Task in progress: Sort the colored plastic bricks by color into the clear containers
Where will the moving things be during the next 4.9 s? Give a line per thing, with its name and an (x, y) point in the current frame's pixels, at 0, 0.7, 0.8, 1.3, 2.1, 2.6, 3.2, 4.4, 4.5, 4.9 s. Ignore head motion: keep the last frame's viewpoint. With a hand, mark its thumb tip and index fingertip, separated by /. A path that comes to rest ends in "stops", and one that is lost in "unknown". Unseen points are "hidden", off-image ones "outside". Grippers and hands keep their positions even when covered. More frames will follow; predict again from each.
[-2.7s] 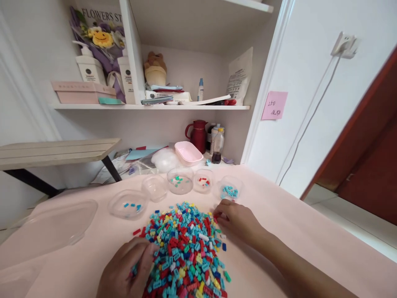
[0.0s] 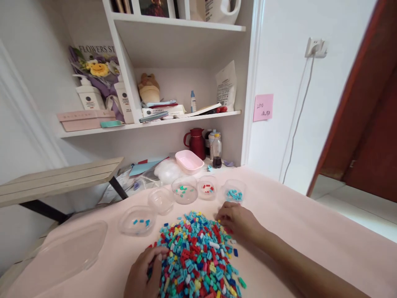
small yellow brick: (219, 221) (219, 215) (219, 219) (215, 219) (213, 253) (222, 239) (222, 207) hidden hidden (223, 222)
left hand: (163, 256)/(168, 254) (161, 255)/(166, 253) (161, 255)/(165, 252) (148, 258)/(159, 253) (185, 280)/(199, 257) (185, 286)/(199, 273) (183, 283)/(194, 268) (174, 275)/(180, 259) stops
right hand: (224, 222)/(217, 223) (221, 218)/(220, 221) (219, 222)/(220, 223) (216, 221)/(214, 222) (216, 253)/(210, 262) (224, 236)/(221, 246) (223, 206)/(220, 210) (229, 231)/(228, 231) (229, 230)/(228, 232) (226, 221)/(226, 226)

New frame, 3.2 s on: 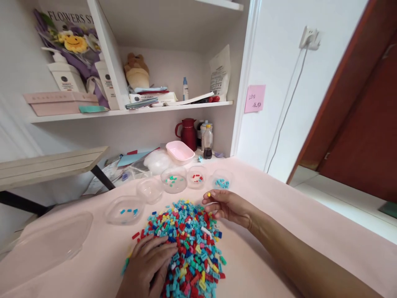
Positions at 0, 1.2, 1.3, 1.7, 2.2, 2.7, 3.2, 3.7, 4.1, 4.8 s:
small yellow brick: (209, 195) hidden hidden (210, 209) (207, 206) (198, 210) hidden hidden hidden hidden
left hand: (168, 264)/(179, 251) (159, 258)/(166, 243) (159, 257)/(165, 243) (157, 256)/(165, 241) (158, 257)/(165, 241) (152, 250)/(160, 239) (148, 244)/(156, 235) (151, 244)/(156, 235) stops
right hand: (210, 194)/(207, 197) (215, 216)/(214, 217) (215, 215)/(214, 217) (212, 208)/(212, 212) (208, 205)/(208, 209) (198, 209)/(201, 214) (156, 181)/(155, 175) (195, 192)/(194, 197) (211, 200)/(202, 200) (206, 209)/(191, 198)

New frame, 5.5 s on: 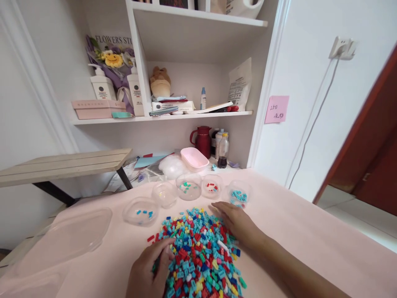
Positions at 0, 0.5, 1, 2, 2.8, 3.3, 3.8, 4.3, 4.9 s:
left hand: (169, 252)/(172, 242) (168, 251)/(172, 241) (164, 245)/(173, 239) (162, 240)/(166, 238) (164, 244)/(165, 238) (166, 245)/(167, 239) stops
right hand: (221, 213)/(211, 206) (223, 218)/(210, 214) (207, 206)/(195, 198) (234, 209)/(224, 213) (228, 218)/(216, 213) (229, 221)/(215, 214) (238, 223)/(223, 219) (239, 222)/(228, 224) (240, 233)/(233, 229)

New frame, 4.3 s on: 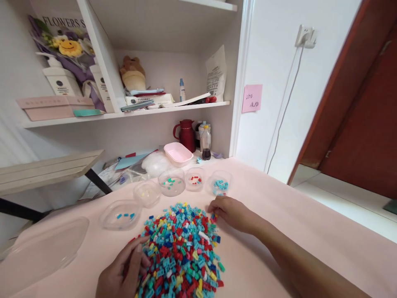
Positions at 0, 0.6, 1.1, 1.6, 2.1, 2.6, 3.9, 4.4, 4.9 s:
small blue brick: (213, 216) (213, 216) (210, 217) (196, 214) (127, 207) (108, 238) hidden hidden hidden
small light blue brick: hidden hidden hidden hidden hidden hidden (205, 212) (223, 180) hidden
right hand: (219, 212)/(210, 215) (220, 221)/(214, 219) (214, 217)/(212, 218) (196, 210)/(197, 210) (134, 202)/(130, 197) (190, 197)/(189, 198) (210, 215)/(204, 213) (226, 181)/(223, 181) (226, 184)/(219, 183)

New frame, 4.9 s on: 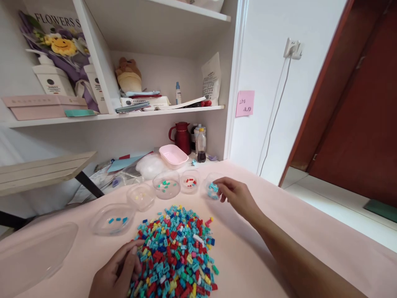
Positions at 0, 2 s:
right hand: (221, 187)/(214, 186) (228, 178)/(224, 175)

